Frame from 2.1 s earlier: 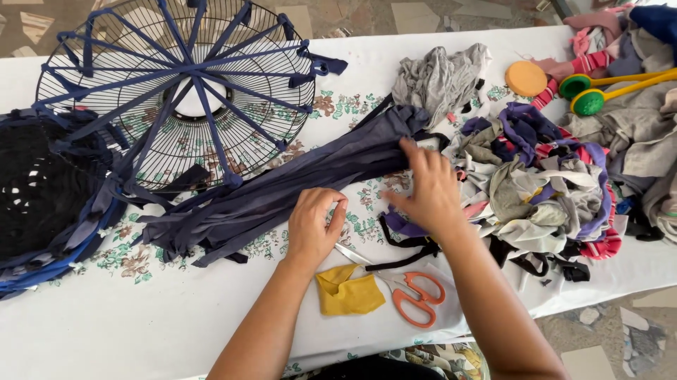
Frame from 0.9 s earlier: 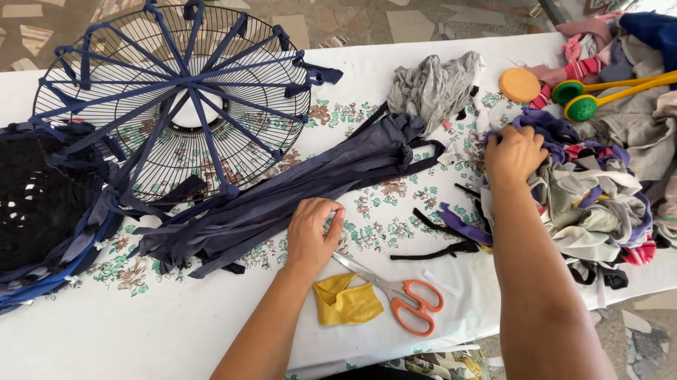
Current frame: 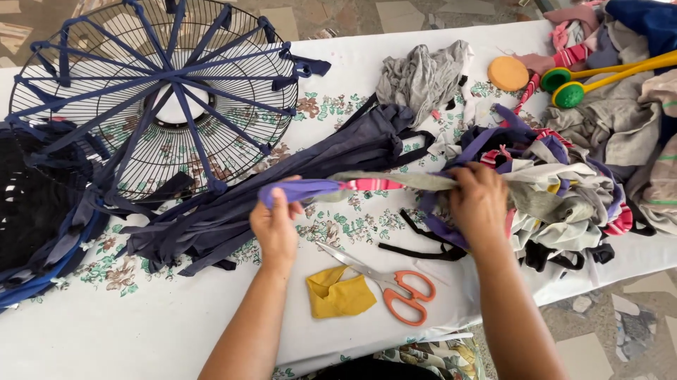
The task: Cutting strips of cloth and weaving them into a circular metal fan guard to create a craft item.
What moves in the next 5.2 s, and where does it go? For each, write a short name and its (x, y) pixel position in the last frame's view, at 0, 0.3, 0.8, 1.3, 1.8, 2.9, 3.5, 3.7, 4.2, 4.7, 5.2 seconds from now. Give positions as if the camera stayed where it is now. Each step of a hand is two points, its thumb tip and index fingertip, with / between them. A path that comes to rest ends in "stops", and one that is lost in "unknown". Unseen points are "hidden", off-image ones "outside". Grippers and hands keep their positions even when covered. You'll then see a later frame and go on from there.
navy strip with yellow marks: hidden hidden (444, 178) (344, 220) (368, 226) (335, 247) (254, 261) (279, 241) (343, 275) (352, 263) (334, 272)
yellow cloth piece: (340, 293) (340, 293) (340, 293) (340, 293) (340, 293) (340, 293) (361, 282) (378, 277) (374, 284) stops
small gray cloth scrap: hidden hidden hidden (358, 257) (336, 268) (336, 268) (346, 266) (355, 270) (386, 273) stops
purple cloth strip: (298, 190) (284, 190) (355, 252) (355, 252) (355, 252) (355, 252) (355, 252) (377, 241) (386, 223) stops
pink striped cloth strip: (372, 185) (360, 184) (436, 198) stops
long olive-gray cloth strip: (407, 180) (417, 186) (499, 185) (509, 198) stops
left hand: (285, 190)/(304, 188) (247, 188)/(268, 178) (353, 224)/(352, 212) (300, 220)/(310, 209) (246, 243)/(249, 240) (269, 242)/(266, 252) (248, 247)/(247, 255) (270, 250)/(271, 237) (339, 296)/(324, 280) (375, 315)/(387, 318) (327, 251)/(333, 245)
right hand: (457, 190)/(452, 172) (448, 201)/(466, 168) (436, 194)/(446, 200) (379, 235)/(382, 209) (482, 212)/(484, 207) (413, 244)/(432, 262) (394, 271)/(381, 259) (401, 260)/(397, 244) (409, 257)/(403, 260) (406, 256)/(398, 254) (353, 326)/(350, 321)

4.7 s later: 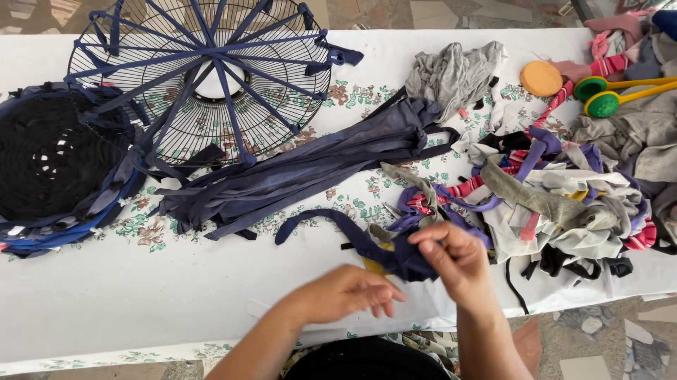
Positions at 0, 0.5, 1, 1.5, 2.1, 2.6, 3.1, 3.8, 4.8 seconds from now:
orange-handled scissors: (412, 277) (412, 277) (454, 263) (464, 277) (433, 185) (418, 158) (422, 158) (420, 158) (359, 190)
navy strip with yellow marks: (370, 246) (352, 252) (325, 247) (344, 254) (345, 248) (344, 249) (342, 249) (342, 252) (332, 242)
left hand: (389, 295)/(399, 302) (347, 232)/(353, 227) (281, 183)/(275, 169) (352, 175)/(350, 180) (335, 168)/(338, 173) (351, 180)/(353, 179) (354, 183)/(352, 178) (366, 190)/(365, 191) (299, 159)/(297, 159)
right hand: (424, 244)/(417, 241) (366, 304)/(363, 300) (454, 265)/(465, 254) (457, 289)/(472, 280) (455, 219)/(422, 213) (379, 191)/(389, 180) (380, 191)/(392, 184) (380, 191)/(390, 179) (359, 235)/(364, 214)

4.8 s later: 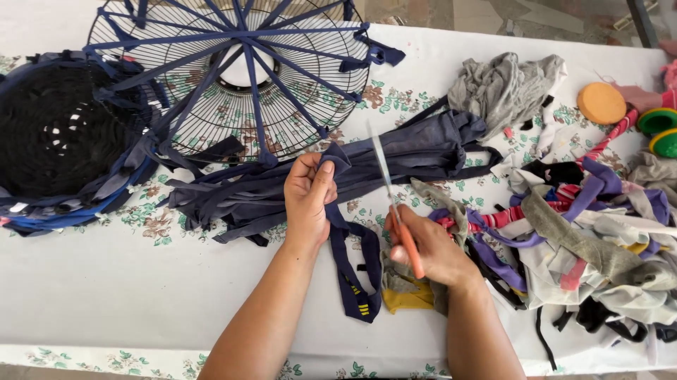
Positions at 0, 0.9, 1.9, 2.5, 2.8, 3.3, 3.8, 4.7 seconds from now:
orange-handled scissors: (395, 211) (395, 212) (464, 194) (385, 221) stops
navy strip with yellow marks: (354, 259) (355, 260) (360, 273) (351, 265) stops
left hand: (329, 164)/(327, 164) (351, 180)/(348, 173) (403, 227)/(401, 201) (362, 194)/(354, 188) (369, 199)/(357, 190) (367, 193)/(365, 192) (363, 189)/(361, 188) (356, 184)/(353, 189)
right hand: (387, 258)/(392, 231) (382, 261)/(395, 235) (413, 225)/(425, 207) (382, 275)/(391, 243) (384, 268)/(397, 249) (385, 273)/(387, 245) (384, 274)/(388, 246) (380, 265)/(398, 254)

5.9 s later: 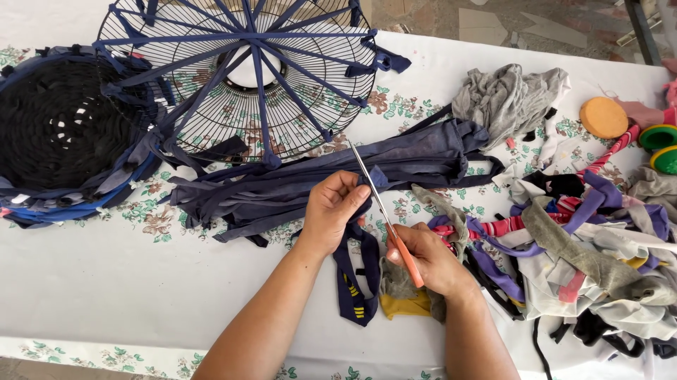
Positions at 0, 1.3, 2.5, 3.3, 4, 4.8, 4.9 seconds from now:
orange-handled scissors: (387, 220) (407, 205) (393, 223) (393, 225) (401, 223) (448, 203) (458, 227)
navy strip with yellow marks: (357, 268) (358, 268) (358, 267) (357, 268) (355, 268) (357, 303) (357, 303)
left hand: (366, 189)/(366, 192) (362, 190)/(348, 195) (366, 194)/(345, 184) (361, 190)/(337, 179) (353, 185)/(344, 176) (422, 264)/(430, 260) (420, 252)/(421, 247)
right hand: (382, 253)/(397, 254) (392, 231)/(401, 245) (382, 266)/(394, 248) (388, 258)/(408, 261) (385, 262)/(396, 247) (454, 231)/(474, 211) (472, 252)/(492, 226)

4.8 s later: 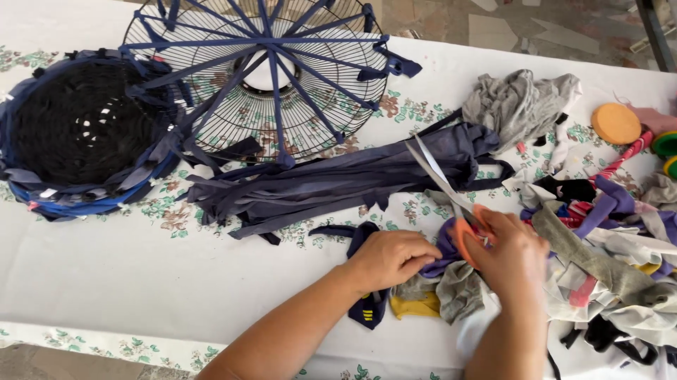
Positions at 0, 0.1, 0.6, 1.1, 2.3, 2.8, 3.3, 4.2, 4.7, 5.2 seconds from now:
orange-handled scissors: (455, 201) (465, 225) (449, 273) (449, 273) (449, 273) (463, 265) (462, 265) (399, 175) (437, 168) (434, 168)
long dark navy strip: (497, 178) (497, 178) (497, 178) (529, 164) (480, 195) (452, 222) (452, 222) (487, 204) (490, 192) (500, 194)
left hand: (428, 263)/(435, 260) (425, 251)/(427, 246) (415, 232)/(411, 232) (417, 232)/(414, 230) (405, 209)/(408, 196) (381, 197)/(382, 197) (388, 203)/(381, 206) (389, 203)/(386, 202) (401, 224)/(399, 199) (395, 208)/(389, 207)
right hand: (459, 231)/(480, 212) (477, 252)/(498, 227) (481, 232)/(485, 221) (596, 143)/(597, 141) (423, 218)/(417, 212) (480, 274)/(481, 233) (480, 287)/(489, 256) (394, 208)/(404, 200) (411, 201)/(419, 190) (408, 202)/(412, 191)

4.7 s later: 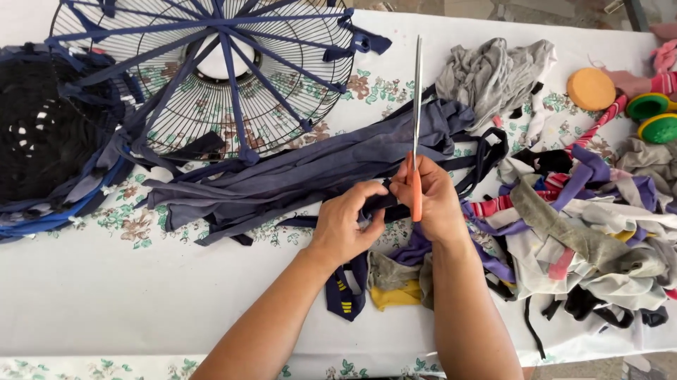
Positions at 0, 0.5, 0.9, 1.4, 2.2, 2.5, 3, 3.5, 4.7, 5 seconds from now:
orange-handled scissors: (415, 153) (407, 155) (405, 156) (420, 153) (419, 144) (389, 183) (373, 199) (381, 201) (408, 143) (410, 141)
long dark navy strip: (471, 174) (480, 176) (477, 176) (476, 176) (474, 177) (369, 207) (362, 215) (362, 217) (387, 215) (376, 217)
left hand: (384, 211)/(380, 187) (378, 196)/(371, 195) (375, 195)/(370, 194) (378, 195)/(374, 199) (379, 196)/(376, 189) (318, 161)/(320, 165) (333, 170)/(333, 177) (343, 178)/(342, 183) (360, 181)/(360, 184) (370, 193)/(369, 194)
right hand: (393, 188)/(401, 176) (390, 188)/(394, 177) (381, 196)/(395, 178) (391, 187)/(406, 175) (389, 189)/(405, 174) (381, 225)/(398, 209) (379, 242)/(387, 207) (387, 241)/(400, 230) (419, 166)/(437, 147) (377, 194)/(378, 182)

